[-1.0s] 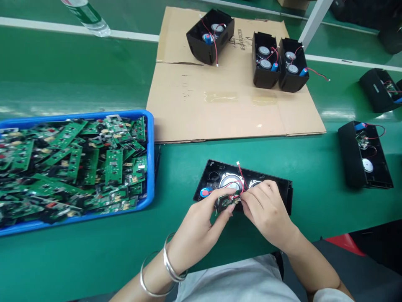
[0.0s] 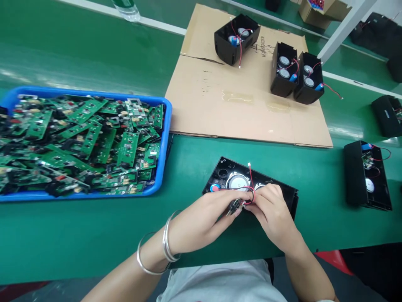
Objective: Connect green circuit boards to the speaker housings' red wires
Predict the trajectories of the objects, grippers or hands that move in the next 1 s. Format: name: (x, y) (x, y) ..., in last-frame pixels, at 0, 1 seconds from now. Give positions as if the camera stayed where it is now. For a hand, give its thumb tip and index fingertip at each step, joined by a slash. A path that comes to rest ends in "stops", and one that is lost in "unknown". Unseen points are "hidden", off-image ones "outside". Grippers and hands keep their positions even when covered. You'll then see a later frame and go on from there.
left hand: (237, 208)/(253, 201) (237, 196)/(242, 187)
right hand: (246, 202)/(245, 205) (253, 197)/(247, 199)

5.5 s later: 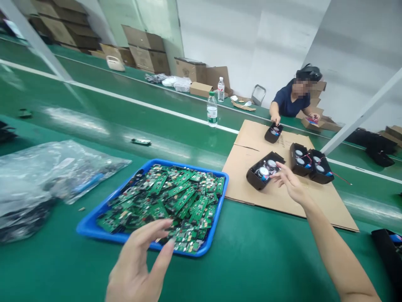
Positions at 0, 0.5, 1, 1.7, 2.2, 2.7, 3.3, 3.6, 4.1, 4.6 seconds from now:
black speaker housing: (265, 170) (282, 211) (301, 268) (300, 265) stops
green circuit board: hidden hidden (203, 235) (231, 254) (235, 257) (240, 262) (254, 272) (251, 287) (290, 296) (296, 274)
left hand: (164, 240)/(166, 223) (189, 200)/(191, 194) (205, 230)/(196, 232) (234, 258)/(231, 239) (236, 266)/(226, 257) (239, 276)/(238, 263) (249, 290)/(250, 278) (255, 297)/(251, 267) outside/(302, 289) (299, 283)/(304, 266)
right hand: (278, 175)/(270, 169) (279, 220)/(281, 224) (290, 280)/(289, 284) (241, 268)/(237, 278) (245, 264)/(239, 268) (250, 269)/(244, 273) (264, 279)/(256, 278) (275, 297)/(264, 292) (312, 275)/(304, 275) (305, 273)/(300, 285)

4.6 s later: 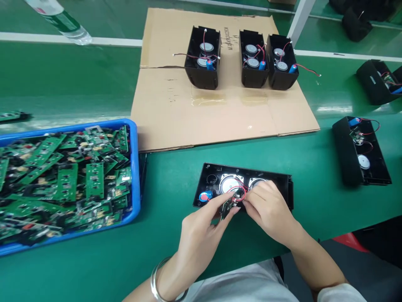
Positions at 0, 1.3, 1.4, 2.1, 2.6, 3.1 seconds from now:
green circuit board: (229, 205) (212, 208) (214, 204) (228, 193) (229, 195) (233, 203)
left hand: (236, 209)/(239, 194) (213, 211)/(221, 202) (215, 208)/(220, 200) (233, 192)/(231, 193) (234, 194)/(230, 193) (235, 203)/(237, 205)
right hand: (243, 198)/(243, 206) (229, 198)/(227, 182) (241, 189)/(238, 184) (256, 191)/(248, 192) (247, 193)/(244, 199) (248, 192)/(248, 200)

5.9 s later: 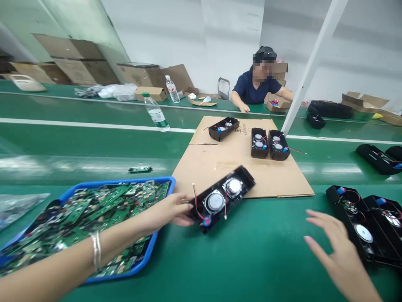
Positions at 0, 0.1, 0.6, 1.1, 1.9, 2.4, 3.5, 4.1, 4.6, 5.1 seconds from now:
black speaker housing: (222, 196) (227, 230) (236, 241) (227, 234) stops
green circuit board: (140, 169) (140, 169) hidden hidden (154, 242) (166, 250) (186, 283) (215, 242) (216, 243) (212, 248)
left hand: (200, 207)/(199, 203) (198, 227)/(200, 219) (167, 163)/(170, 162) unknown
right hand: (308, 235)/(307, 223) (265, 251)/(260, 245) (189, 248)/(185, 229) (209, 218)/(216, 212) (184, 243)/(176, 250) (189, 247)/(179, 254) (219, 254)/(218, 261) (229, 248)/(228, 255) (232, 250)/(229, 257) (229, 253)/(227, 259)

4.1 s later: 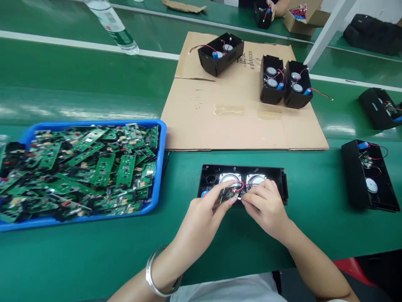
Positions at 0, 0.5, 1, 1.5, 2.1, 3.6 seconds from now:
green circuit board: (229, 194) (231, 194) (225, 200) (226, 197) (227, 200) (203, 191)
left hand: (233, 199)/(237, 186) (236, 198)/(239, 189) (236, 200)/(243, 191) (234, 198)/(244, 192) (234, 201)/(243, 195) (223, 188)/(232, 188)
right hand: (243, 197)/(241, 203) (246, 200)/(242, 204) (243, 202)/(240, 205) (243, 197)/(238, 201) (243, 200)/(245, 190) (232, 185)/(231, 189)

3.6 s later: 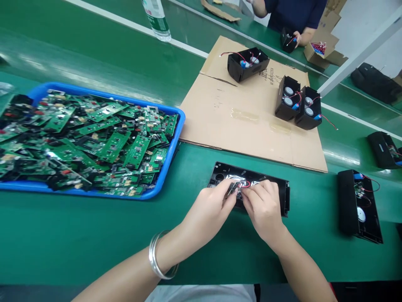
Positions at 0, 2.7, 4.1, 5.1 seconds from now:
black speaker housing: (248, 65) (265, 189) (260, 206) (260, 206)
green circuit board: hidden hidden (30, 16) (203, 207)
left hand: (235, 190)/(242, 192) (235, 194)/(219, 183) (69, 15)/(85, 31) (205, 227)/(222, 193)
right hand: (243, 190)/(240, 193) outside (240, 187)/(238, 193) (222, 205)/(213, 211)

